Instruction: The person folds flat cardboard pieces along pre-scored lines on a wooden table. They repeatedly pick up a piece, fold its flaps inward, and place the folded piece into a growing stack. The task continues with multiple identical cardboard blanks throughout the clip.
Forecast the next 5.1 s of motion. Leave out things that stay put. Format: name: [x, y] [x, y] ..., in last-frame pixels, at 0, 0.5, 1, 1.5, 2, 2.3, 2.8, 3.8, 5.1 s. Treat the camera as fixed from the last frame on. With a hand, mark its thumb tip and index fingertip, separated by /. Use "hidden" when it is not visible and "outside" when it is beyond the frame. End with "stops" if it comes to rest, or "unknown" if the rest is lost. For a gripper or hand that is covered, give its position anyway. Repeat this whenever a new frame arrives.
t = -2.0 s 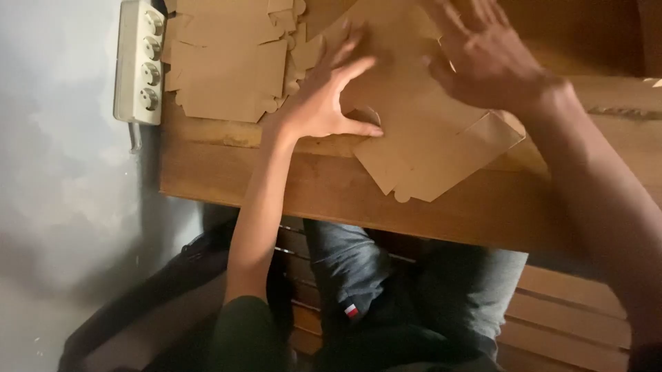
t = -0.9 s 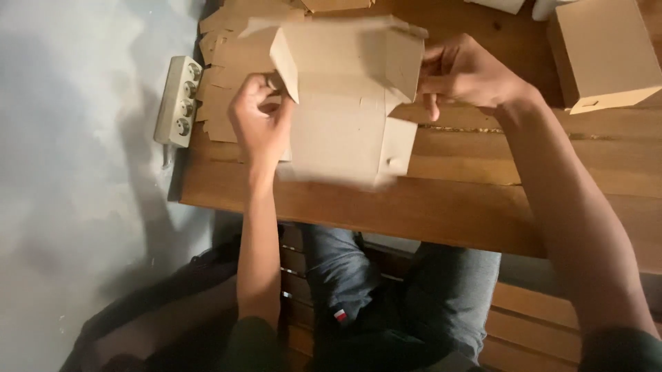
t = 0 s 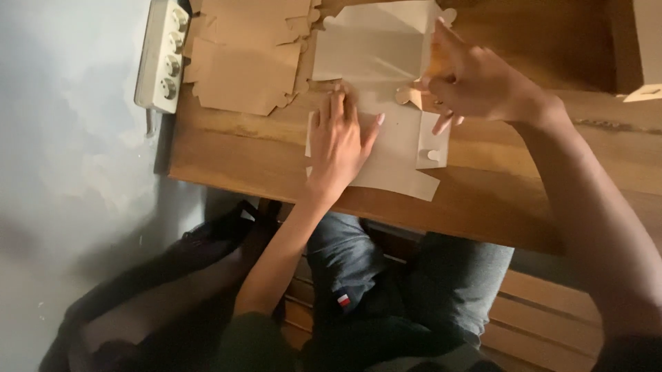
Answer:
die-cut cardboard box blank: [378, 98] [382, 99] [382, 99] [381, 98] [401, 142] [398, 148] [394, 143] stops
left hand: [382, 116]/[350, 88] [409, 142]/[398, 95] [409, 141]/[397, 94] [407, 139]/[398, 95] [415, 154]/[390, 94] [399, 98]/[429, 63] [419, 72]/[432, 12] [423, 84]/[428, 36] [425, 102]/[430, 36]
right hand: [429, 80]/[407, 35] [427, 89]/[423, 25] [409, 86]/[449, 18] [411, 92]/[457, 31] [488, 34]/[497, 70] [467, 31]/[465, 67] [444, 42]/[426, 55] [425, 128]/[447, 95] [427, 111]/[487, 81]

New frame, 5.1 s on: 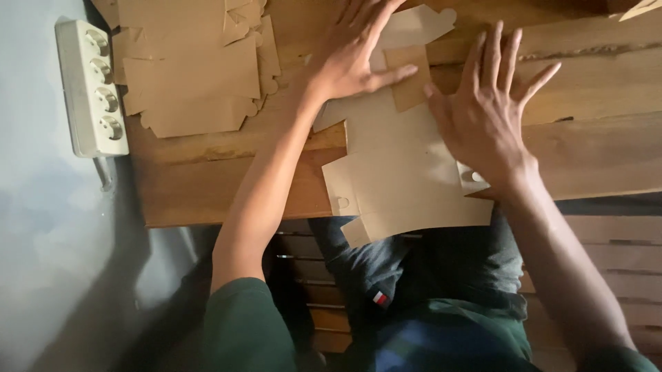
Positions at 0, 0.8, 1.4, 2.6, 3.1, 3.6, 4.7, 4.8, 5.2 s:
right hand: [429, 82]/[483, 31] [421, 66]/[487, 9] [418, 42]/outside unknown

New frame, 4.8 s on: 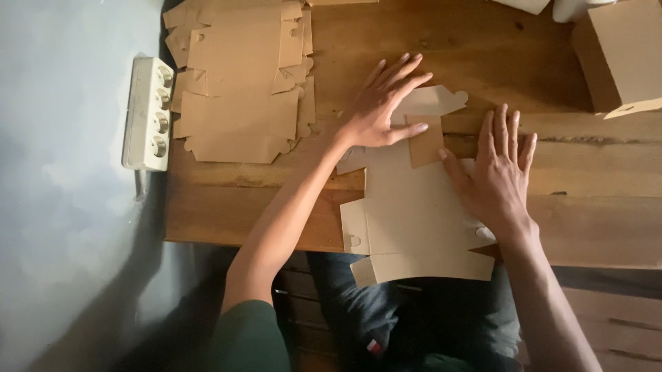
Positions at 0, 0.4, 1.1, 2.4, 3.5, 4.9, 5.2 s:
left hand: [427, 127]/[432, 74] [429, 125]/[431, 73] [428, 124]/[429, 72] [371, 117]/[349, 120] [433, 162]/[417, 114] [362, 114]/[338, 87] [355, 149]/[347, 110]
right hand: [443, 152]/[490, 111] [433, 124]/[489, 87] [436, 126]/[491, 82] [419, 156]/[405, 127] [404, 159]/[405, 136] [384, 166]/[390, 135] [392, 167]/[388, 136]

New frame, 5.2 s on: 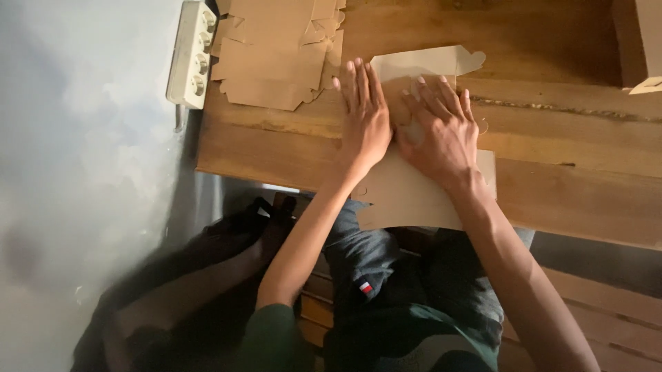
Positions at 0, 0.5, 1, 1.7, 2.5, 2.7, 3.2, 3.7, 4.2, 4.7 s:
left hand: [372, 107]/[369, 66] [381, 104]/[352, 73] [384, 77]/[352, 49] [380, 108]/[353, 76] [384, 104]/[364, 67] [387, 95]/[371, 59] [384, 84]/[373, 49] [392, 111]/[387, 60] [389, 109]/[384, 61] [386, 74]/[387, 64]

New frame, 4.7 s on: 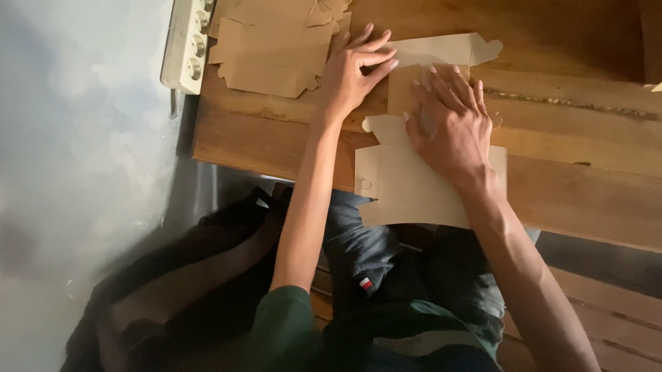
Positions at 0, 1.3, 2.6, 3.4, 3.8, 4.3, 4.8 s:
left hand: [396, 62]/[397, 52] [394, 71]/[397, 47] [396, 100]/[385, 64] [394, 70]/[384, 36] [395, 70]/[383, 36] [394, 102]/[381, 67] [391, 84]/[376, 49]

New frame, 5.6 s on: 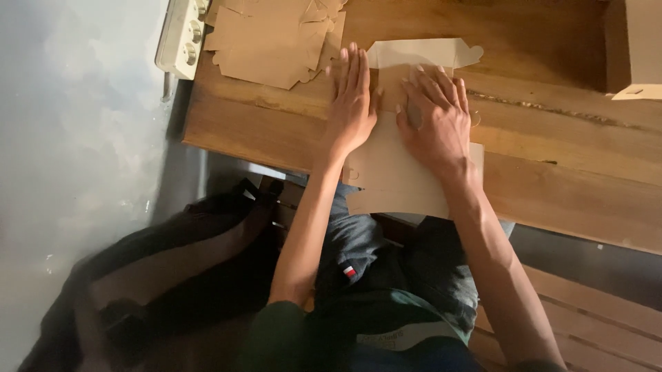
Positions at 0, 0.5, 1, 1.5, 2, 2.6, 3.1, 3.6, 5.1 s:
die-cut cardboard box blank: [416, 126] [416, 127] [415, 124] [397, 105] [292, 42] [430, 92] [455, 73] [456, 74] [442, 101]
left hand: [384, 88]/[363, 51] [381, 97]/[355, 58] [390, 99]/[371, 52] [362, 68]/[355, 94] outside/[310, 9] [445, 59]/[449, 34] [453, 69]/[455, 16] [457, 52]/[456, 19] [460, 74]/[471, 29]
right hand: [402, 107]/[403, 84] [403, 107]/[402, 83] [430, 93]/[429, 79] [457, 76]/[454, 51] [452, 78]/[442, 75] [502, 72]/[487, 66] [509, 24]/[495, 32] [492, 50]/[492, 32] [475, 22]/outside

